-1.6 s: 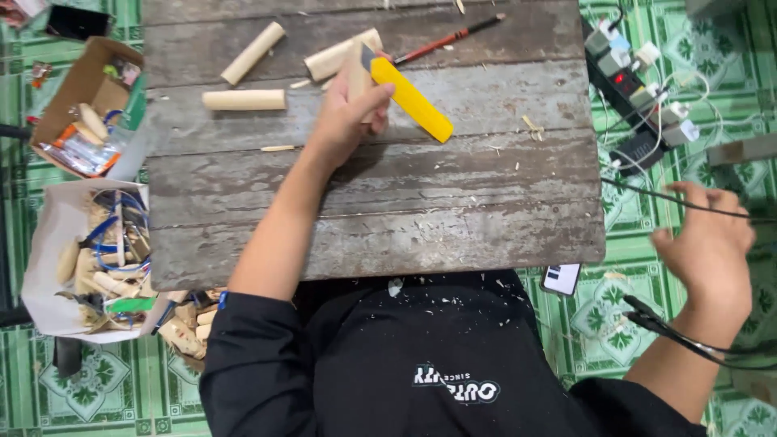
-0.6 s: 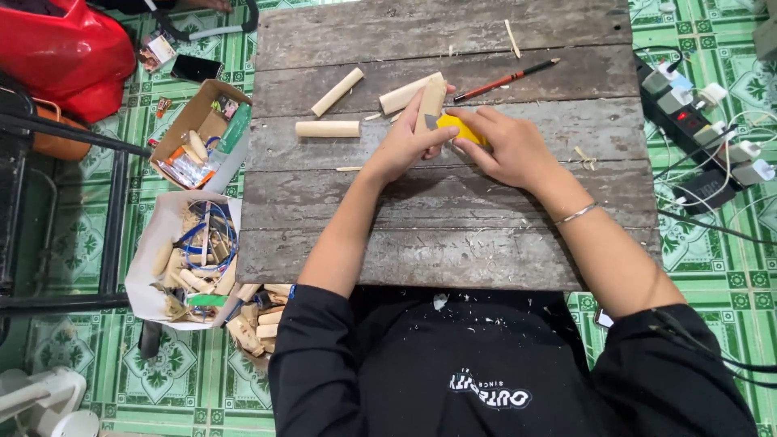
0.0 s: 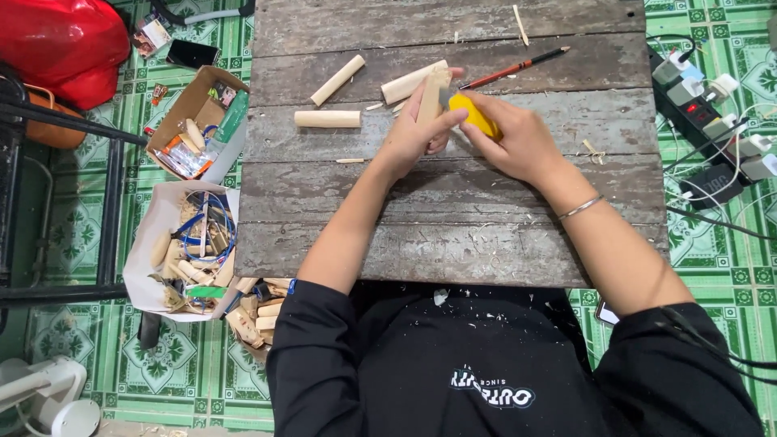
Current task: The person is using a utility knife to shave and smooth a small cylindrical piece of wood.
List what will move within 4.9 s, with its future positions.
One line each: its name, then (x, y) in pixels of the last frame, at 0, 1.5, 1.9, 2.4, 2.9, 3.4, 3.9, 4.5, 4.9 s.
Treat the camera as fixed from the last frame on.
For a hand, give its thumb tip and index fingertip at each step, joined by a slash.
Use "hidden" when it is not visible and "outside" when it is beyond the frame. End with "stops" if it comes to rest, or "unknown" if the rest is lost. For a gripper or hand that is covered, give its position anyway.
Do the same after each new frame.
yellow utility knife: (475, 117) (512, 99) (512, 99) (504, 104) (489, 111) (493, 115) (491, 104) (491, 105) (491, 111)
whittled wooden cylinder: (432, 97) (441, 90) (437, 88) (439, 95) (444, 94) stops
left hand: (462, 116)/(460, 69) (467, 113)/(460, 56) (464, 107)/(458, 52) (427, 77)/(455, 79) (466, 107)/(466, 71) (476, 124)/(472, 77) (474, 108)/(467, 70) (473, 107)/(465, 68) (475, 116)/(465, 71)
right hand: (466, 128)/(463, 96) (680, 175)/outside (590, 164)/outside (512, 121)/(516, 96) (478, 120)/(486, 96) (483, 122)/(486, 101) (481, 115)/(489, 89) (479, 114)/(487, 89) (481, 120)/(486, 94)

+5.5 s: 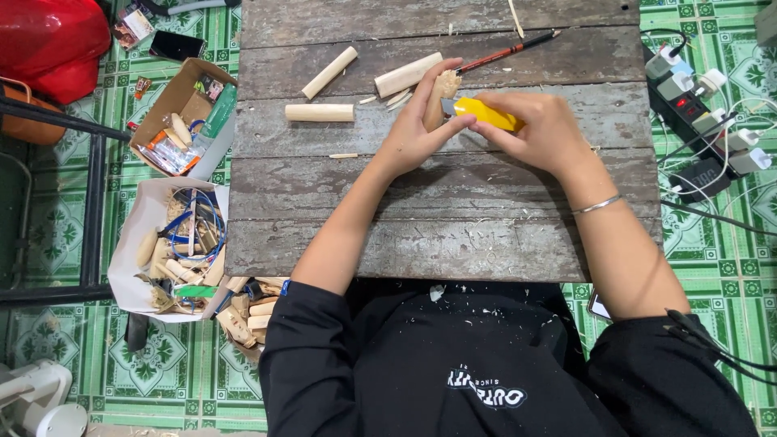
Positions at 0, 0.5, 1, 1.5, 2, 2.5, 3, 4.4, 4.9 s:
left hand: (472, 124)/(458, 62) (469, 119)/(456, 66) (467, 114)/(447, 58) (463, 114)/(455, 68) (465, 122)/(455, 73) (467, 123)/(458, 75) (466, 121)/(455, 76) (463, 117)/(457, 83) (466, 105)/(454, 89)

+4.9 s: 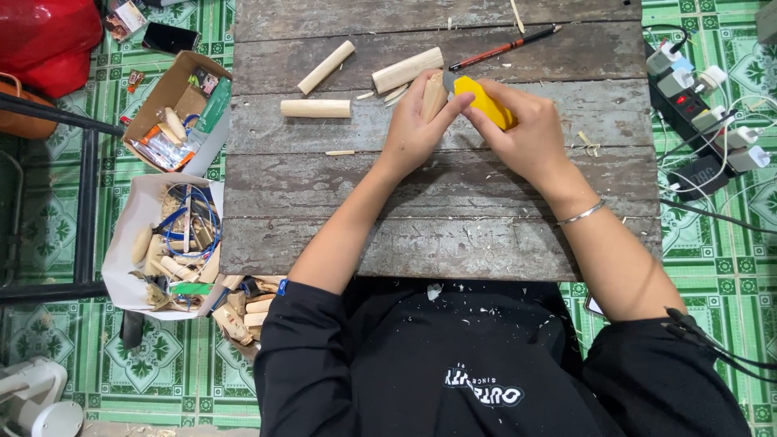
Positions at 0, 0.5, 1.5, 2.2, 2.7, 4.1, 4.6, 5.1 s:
yellow utility knife: (483, 103) (481, 111) (483, 117) (483, 108) (480, 120) (484, 110) (483, 116) (504, 99)
left hand: (468, 101)/(456, 84) (461, 107)/(456, 85) (465, 119)/(458, 88) (465, 106)/(453, 85) (467, 121)/(463, 88) (471, 111)/(461, 84) (473, 112)/(455, 66) (476, 111)/(464, 58)
right hand: (469, 110)/(476, 86) (468, 120)/(473, 92) (470, 127)/(474, 99) (468, 116)/(477, 88) (468, 131)/(470, 104) (475, 119)/(477, 90) (473, 126)/(475, 100) (490, 109)/(496, 80)

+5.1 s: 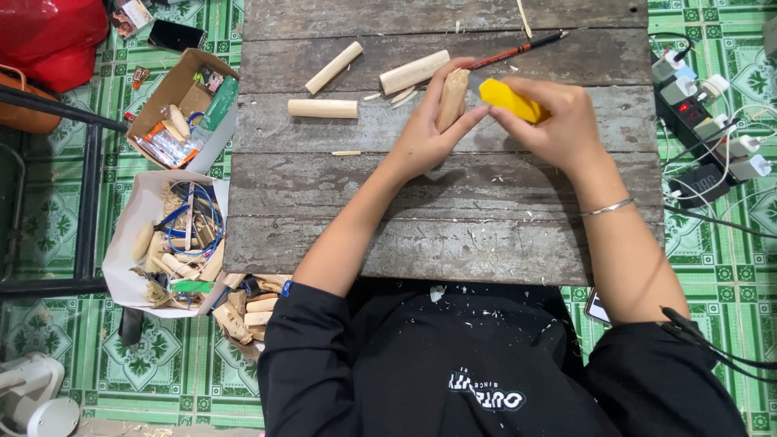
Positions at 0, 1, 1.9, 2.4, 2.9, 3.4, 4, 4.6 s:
yellow utility knife: (511, 102) (498, 113) (497, 109) (493, 111) (497, 113) (499, 106) (494, 104) (497, 111)
left hand: (484, 113)/(473, 60) (477, 117)/(460, 70) (477, 113)/(465, 63) (474, 111)/(459, 73) (477, 121)/(471, 67) (475, 107)/(463, 71) (474, 103)/(461, 70) (478, 115)/(469, 70)
right hand: (496, 111)/(503, 83) (483, 121)/(489, 93) (482, 118)/(487, 91) (475, 119)/(485, 91) (484, 123)/(488, 96) (486, 118)/(491, 88) (477, 113)/(484, 88) (484, 121)/(489, 93)

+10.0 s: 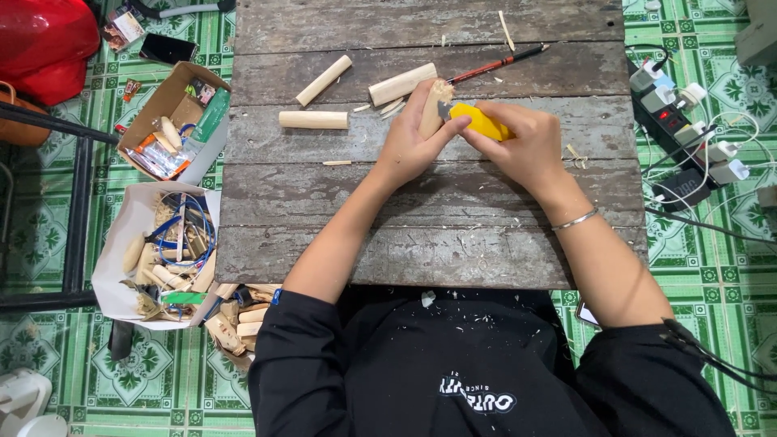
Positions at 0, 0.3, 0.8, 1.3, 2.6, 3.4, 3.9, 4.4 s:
right hand: (468, 127)/(477, 108) (468, 129)/(478, 105) (472, 130)/(480, 108) (471, 127)/(480, 105) (472, 131)/(479, 108) (471, 133)/(479, 113) (469, 139)/(473, 124) (464, 128)/(471, 115)

